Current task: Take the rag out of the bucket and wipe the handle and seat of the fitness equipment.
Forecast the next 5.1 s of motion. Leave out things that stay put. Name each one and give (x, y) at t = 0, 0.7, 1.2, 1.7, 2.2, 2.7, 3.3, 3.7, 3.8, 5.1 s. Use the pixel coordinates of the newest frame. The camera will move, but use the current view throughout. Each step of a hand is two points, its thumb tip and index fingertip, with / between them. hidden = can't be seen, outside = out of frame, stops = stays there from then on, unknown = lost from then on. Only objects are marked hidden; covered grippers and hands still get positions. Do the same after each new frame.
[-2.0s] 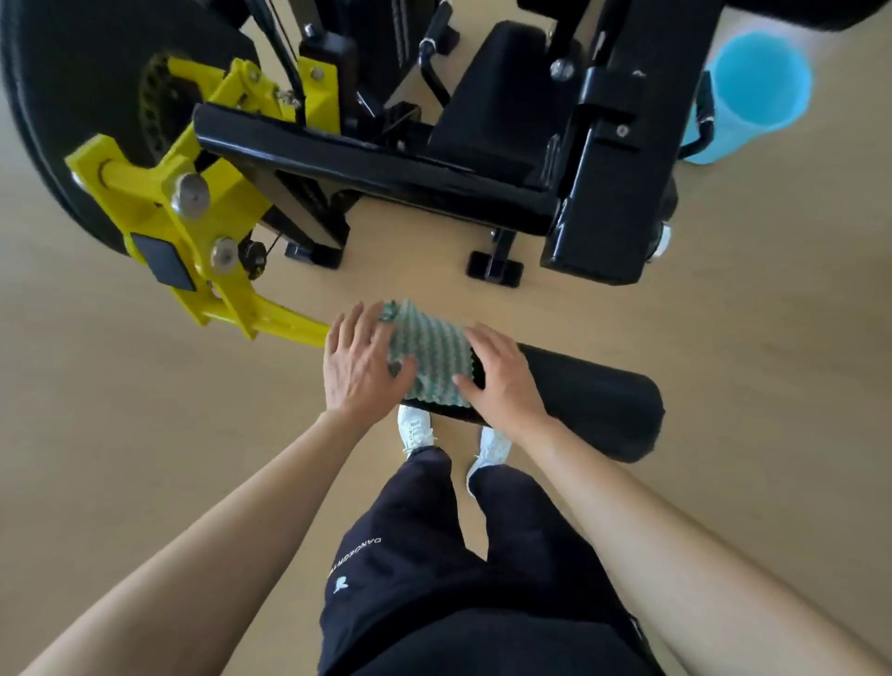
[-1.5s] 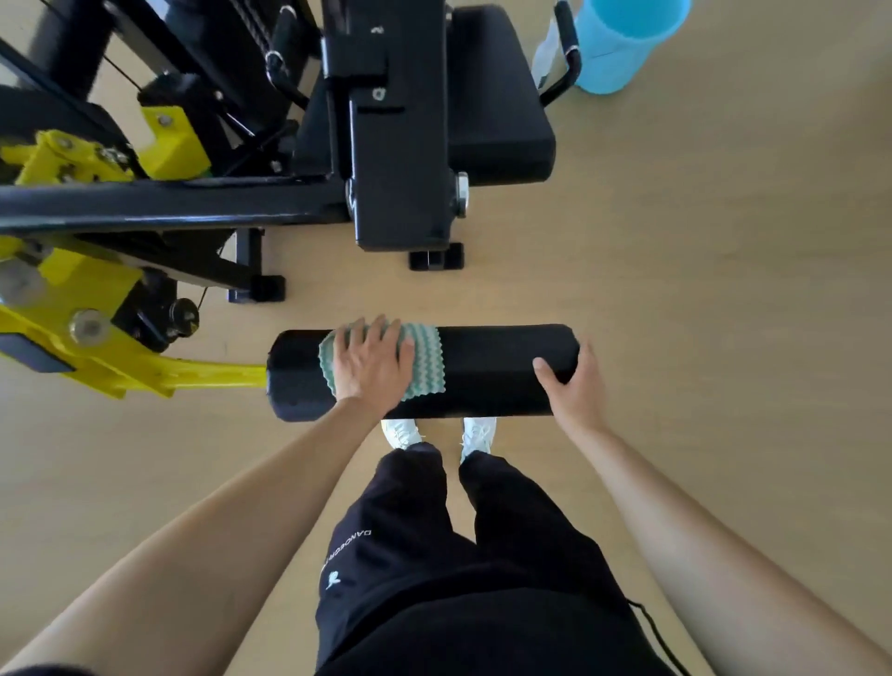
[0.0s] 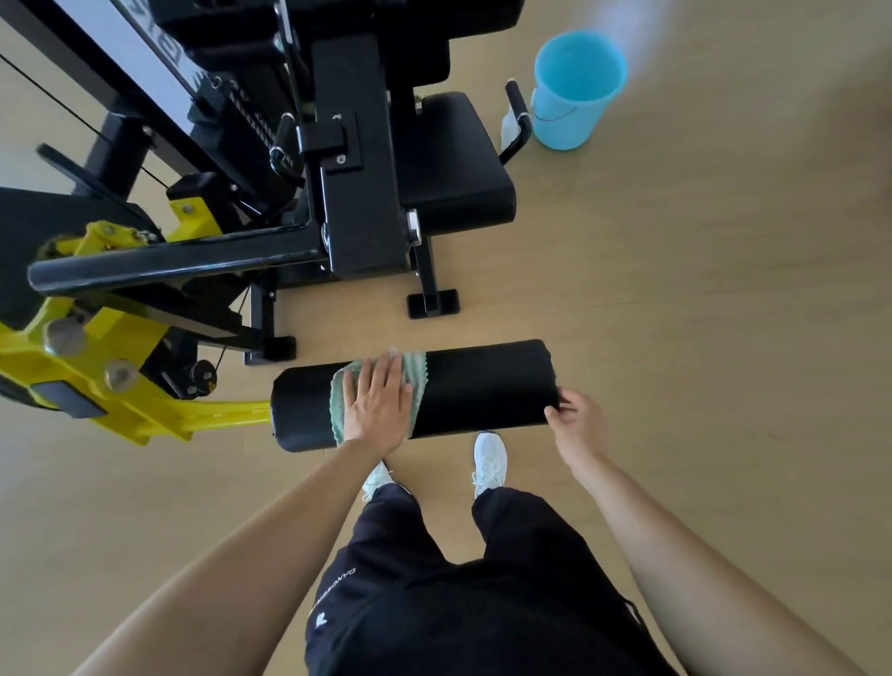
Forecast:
green striped rag: (379, 393) (489, 380) (323, 396) (423, 385) (501, 379) (461, 384) (466, 380) (333, 394) (314, 394) (406, 385)
left hand: (403, 383)/(394, 354) (509, 391)/(509, 350) (320, 385)/(304, 366) (454, 371)/(453, 349) (521, 395)/(519, 348) (336, 389)/(307, 361) (270, 418)/(279, 405) (264, 433)/(277, 415) (256, 430)/(276, 424) (291, 428)/(281, 415)
right hand: (550, 409)/(552, 393) (562, 400)/(560, 393) (533, 343)/(545, 364) (538, 391)/(549, 391) (546, 416)/(553, 409) (445, 385)/(458, 349) (427, 370)/(458, 340) (281, 403)/(316, 362) (260, 410)/(293, 366) (370, 380)/(385, 354)

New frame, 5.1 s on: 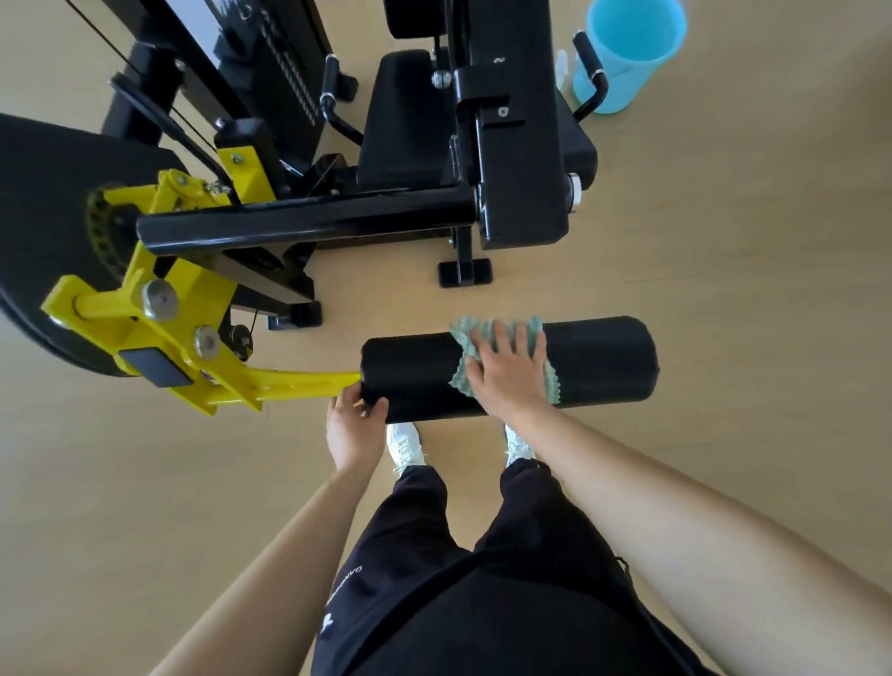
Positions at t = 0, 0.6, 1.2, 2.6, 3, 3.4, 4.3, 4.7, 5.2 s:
green striped rag: (503, 361) (429, 373) (613, 359) (599, 355) (519, 358) (405, 368) (604, 345) (432, 361) (526, 352)
left hand: (381, 401)/(366, 388) (354, 447)/(371, 412) (386, 353)/(365, 345) (359, 392)/(363, 416) (360, 339)/(367, 354) (352, 347)/(369, 363) (358, 407)/(372, 407) (355, 329)/(368, 348) (360, 351)/(377, 366)
right hand: (469, 354)/(476, 327) (414, 384)/(425, 337) (606, 347)/(637, 323) (596, 334)/(635, 324) (477, 363)/(490, 328) (364, 397)/(364, 354) (576, 335)/(596, 318) (392, 371)/(395, 338) (507, 331)/(523, 317)

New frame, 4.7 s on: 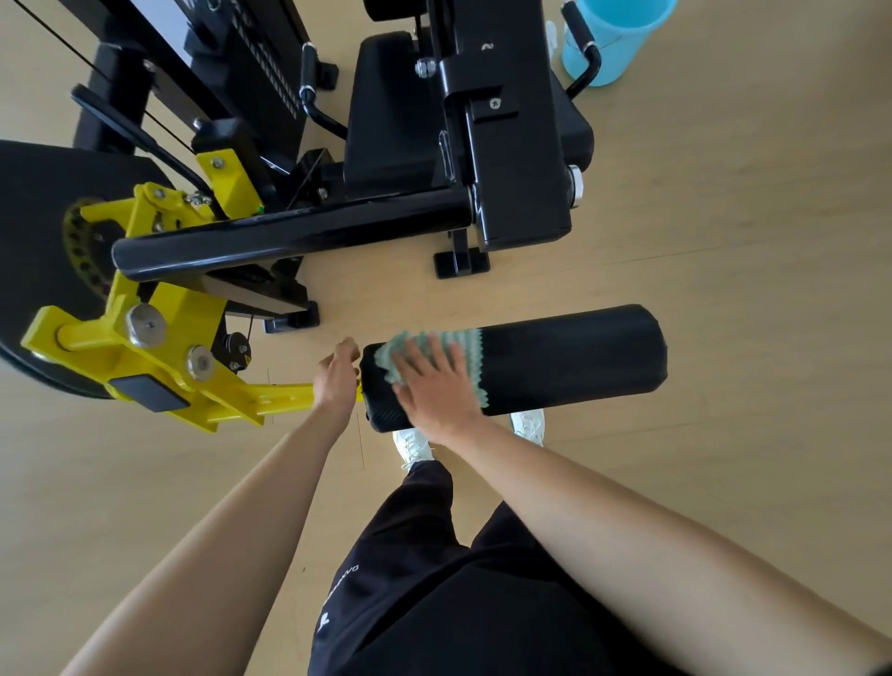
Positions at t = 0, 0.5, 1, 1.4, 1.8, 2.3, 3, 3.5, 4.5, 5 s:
green striped rag: (435, 365) (530, 349) (611, 337) (417, 370) (526, 355) (621, 342) (450, 357) (606, 341) (618, 359) (787, 382)
left hand: (353, 339)/(368, 356) (360, 360)/(378, 373) (372, 420)/(371, 405) (344, 383)/(357, 383) (372, 362)/(391, 358) (362, 410)/(367, 396) (350, 375)/(360, 358) (360, 372)/(365, 355) (458, 373)/(474, 372) (801, 393)/(781, 362)
right hand: (395, 379)/(395, 344) (510, 330)/(526, 312) (569, 325)/(574, 317) (378, 389)/(368, 363) (506, 336)/(514, 317) (615, 320)/(627, 308) (421, 369)/(421, 337) (614, 321)/(628, 307) (622, 362)/(617, 336) (809, 364)/(784, 370)

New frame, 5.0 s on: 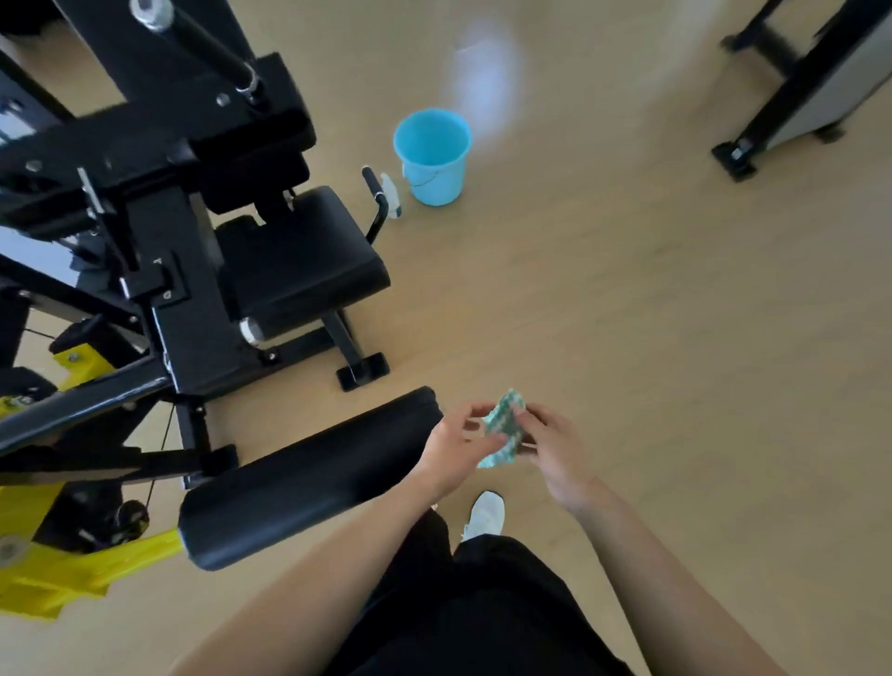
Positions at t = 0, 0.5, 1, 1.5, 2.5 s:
green striped rag: (502, 428) (589, 354) (608, 224) (600, 121) (439, 21)
left hand: (504, 436)/(495, 412) (556, 318)/(565, 331) (589, 213)/(590, 191) (596, 124)/(596, 119) (428, 19)/(419, 25)
right hand: (515, 409)/(503, 418) (607, 359)/(609, 338) (628, 223)/(617, 230) (602, 114)/(600, 110) (452, 15)/(450, 17)

